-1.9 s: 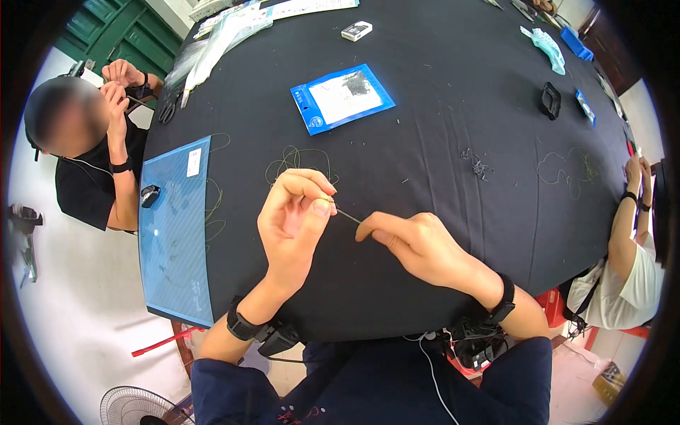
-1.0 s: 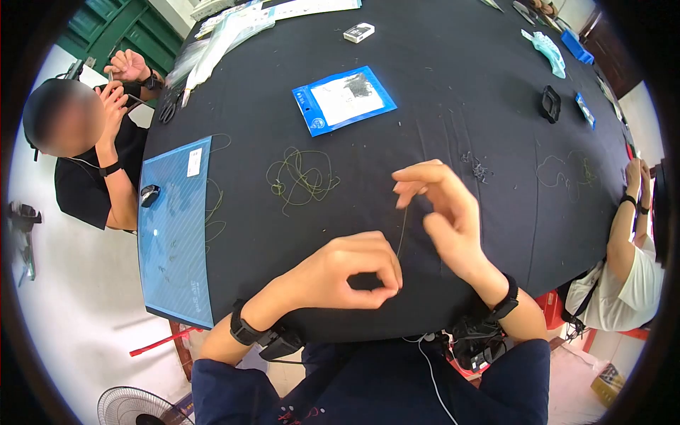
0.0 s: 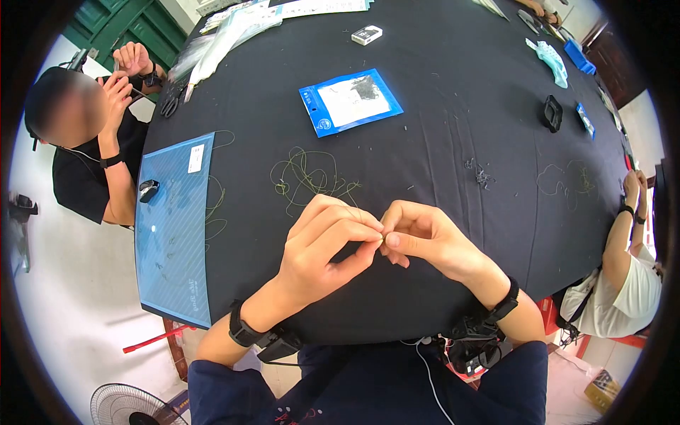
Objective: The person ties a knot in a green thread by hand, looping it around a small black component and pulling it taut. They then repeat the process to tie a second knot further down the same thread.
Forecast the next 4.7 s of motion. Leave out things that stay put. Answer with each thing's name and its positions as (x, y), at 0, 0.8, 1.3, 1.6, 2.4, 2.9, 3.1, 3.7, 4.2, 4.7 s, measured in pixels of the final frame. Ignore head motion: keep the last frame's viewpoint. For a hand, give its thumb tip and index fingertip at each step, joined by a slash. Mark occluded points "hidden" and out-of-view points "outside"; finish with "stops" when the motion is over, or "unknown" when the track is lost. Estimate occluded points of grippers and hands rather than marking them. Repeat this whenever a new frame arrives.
green thread with small black hook: (381, 236) (381, 232) (416, 147) (433, 141) (379, 250) (389, 263) (391, 259) (385, 247) (358, 173) (337, 132)
left hand: (367, 237)/(373, 235) (370, 237)/(372, 233) (305, 180)/(308, 178) (299, 174)/(301, 173) (355, 235)/(374, 236) (377, 261)/(381, 251) (379, 258)/(382, 251) (372, 244)/(370, 238) (290, 176)/(288, 177) (260, 112)/(259, 115)
right hand: (387, 239)/(382, 241) (391, 236)/(391, 232) (528, 134)/(525, 129) (565, 134)/(561, 128) (403, 245)/(399, 240) (392, 265)/(396, 256) (393, 258)/(397, 249) (384, 244)/(395, 224) (428, 177)/(409, 181) (447, 160)/(429, 151)

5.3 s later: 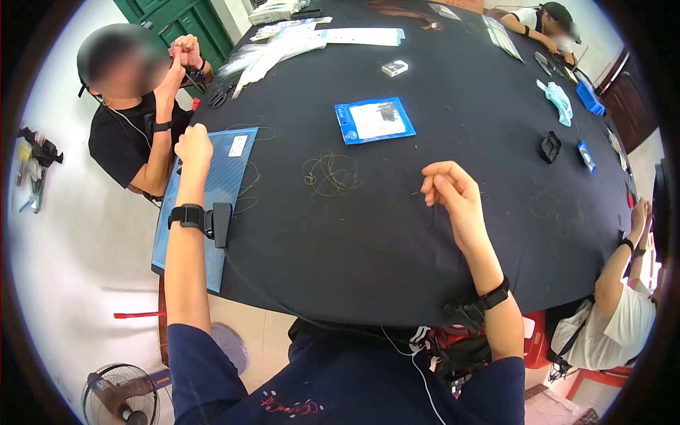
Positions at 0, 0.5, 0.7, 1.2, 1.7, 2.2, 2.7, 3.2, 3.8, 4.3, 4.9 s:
green thread strand: hidden hidden hidden hidden hidden (404, 209) (424, 182) (382, 184) (379, 172) (369, 153) (345, 167)
tangle of green thread: (331, 174) (331, 174) (338, 173) (366, 193) (371, 204) (356, 192) (317, 181) (332, 174) stops
left hand: (200, 136)/(200, 135) (323, 160)/(324, 143) (330, 157)/(327, 153) (375, 204)/(376, 200) (381, 205)/(379, 201) (390, 230)/(409, 194) (363, 198)/(374, 162) (410, 251)/(422, 204) (278, 152)/(337, 131) (246, 130)/(296, 99) (260, 125)/(263, 109)
right hand: (436, 176)/(423, 172) (433, 177)/(420, 175) (425, 182)/(414, 178) (389, 217)/(391, 209) (382, 230)/(378, 208) (411, 196)/(404, 196) (525, 170)/(506, 162) (405, 213)/(398, 193) (415, 194)/(415, 192) (425, 185)/(425, 187) (408, 200)/(404, 207)

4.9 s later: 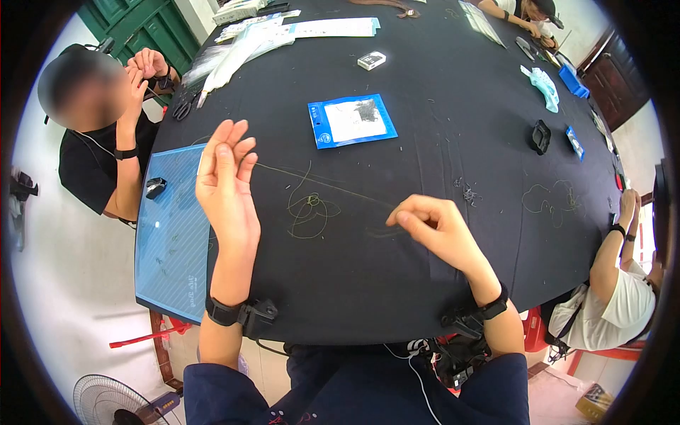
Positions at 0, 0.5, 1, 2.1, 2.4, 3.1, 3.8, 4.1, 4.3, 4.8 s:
green thread strand: (324, 186) (333, 264) (376, 263) (381, 259) (380, 260) (377, 260) (377, 260) (377, 259) (377, 259) (359, 253)
left hand: (222, 145)/(225, 124) (312, 172)/(298, 130) (371, 239)/(359, 167) (376, 243)/(391, 199) (377, 237)/(389, 201) (369, 222)/(377, 199) (369, 224)/(378, 204) (371, 225)/(380, 207) (370, 224)/(381, 206) (361, 200)/(377, 192)
right hand: (399, 216)/(394, 223) (380, 268)/(372, 270) (380, 242)/(377, 234) (422, 206)/(427, 210) (423, 207)/(427, 211) (418, 213)/(421, 216) (422, 206)/(425, 211) (416, 209)/(420, 211) (417, 208)/(421, 211) (388, 251)/(392, 251)

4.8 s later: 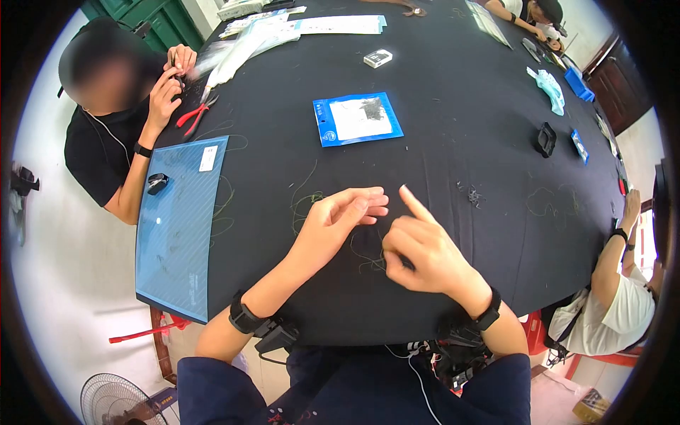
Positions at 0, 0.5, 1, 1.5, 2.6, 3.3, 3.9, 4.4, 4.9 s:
green thread strand: (363, 253) (372, 271) (379, 257) stops
left hand: (367, 199)/(382, 191) (376, 210)/(386, 208) (384, 222)/(394, 220) (388, 229)/(397, 225) (382, 216)/(400, 223) (384, 219)/(387, 223) (390, 230)/(392, 228) (387, 232)/(383, 225) (377, 230)/(375, 222)
right hand: (393, 251)/(397, 251) (382, 267)/(385, 264) (393, 226)/(395, 218) (394, 224)/(397, 219) (395, 229)/(399, 224) (397, 229)/(402, 223) (398, 229)/(402, 226) (402, 227)/(406, 226) (403, 222)/(404, 221)

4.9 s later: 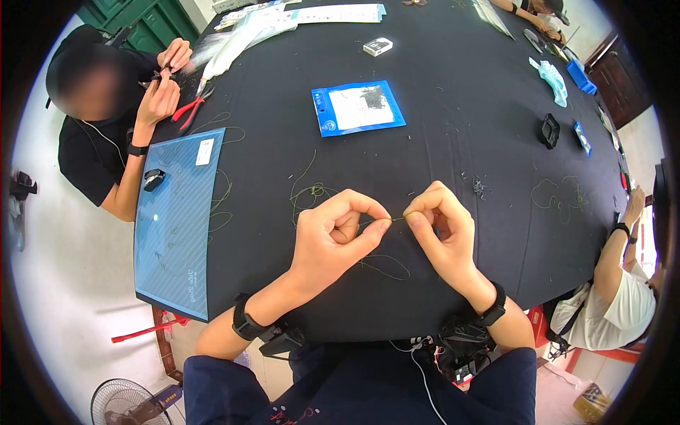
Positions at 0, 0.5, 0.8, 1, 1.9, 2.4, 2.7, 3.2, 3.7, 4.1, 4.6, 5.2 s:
green thread strand: (385, 255) (369, 264) (375, 221) (377, 266) (434, 239) (413, 251) (409, 256) (410, 257) (409, 261) (414, 241) (410, 232) (403, 233)
left hand: (381, 224)/(378, 216) (375, 215)/(372, 207) (377, 220)/(374, 214) (367, 200)/(366, 201) (396, 319)/(395, 314) (395, 247)/(398, 243) (392, 251)/(396, 243) (394, 253)/(399, 248) (393, 257)/(388, 256) (393, 248)/(391, 243) (399, 247)/(395, 244) (393, 236)/(393, 230)
right hand: (407, 215)/(409, 214) (375, 263)/(364, 250) (365, 281)/(346, 268) (386, 270)/(364, 256) (497, 161)/(486, 147) (448, 218)/(452, 215) (439, 230)/(441, 225) (432, 241)/(432, 236) (428, 244)/(426, 237) (447, 221)/(440, 200) (436, 226)/(414, 190) (429, 197)/(416, 178)

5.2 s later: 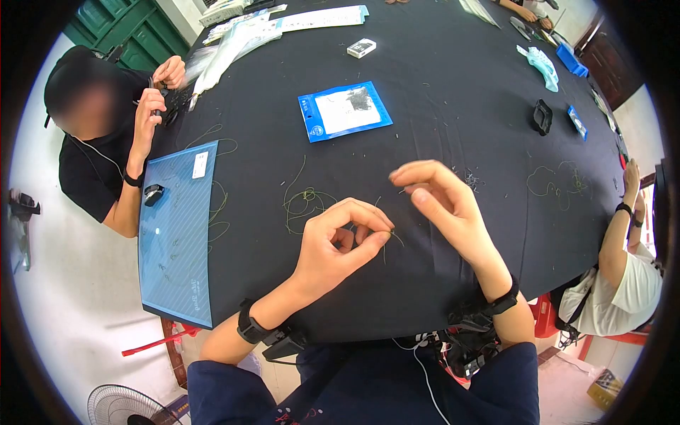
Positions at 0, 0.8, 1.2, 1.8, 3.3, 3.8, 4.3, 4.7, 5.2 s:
green thread strand: (391, 232) (392, 225) (383, 219) (374, 208) (387, 221) (386, 218) (381, 232) stops
left hand: (381, 235)/(381, 229) (384, 241)/(385, 234) (383, 241)/(386, 234) (384, 243)/(381, 236) (377, 232)/(377, 227) (374, 232)/(376, 229) (367, 226)/(366, 227) (366, 227)/(360, 231) (365, 228)/(358, 226)
right hand: (414, 194)/(401, 176) (395, 215)/(396, 211) (390, 227)/(388, 219) (386, 234)/(386, 228) (400, 226)/(403, 221) (399, 226)/(402, 221) (392, 228)/(394, 221) (389, 232)/(393, 224) (386, 249)/(394, 241)

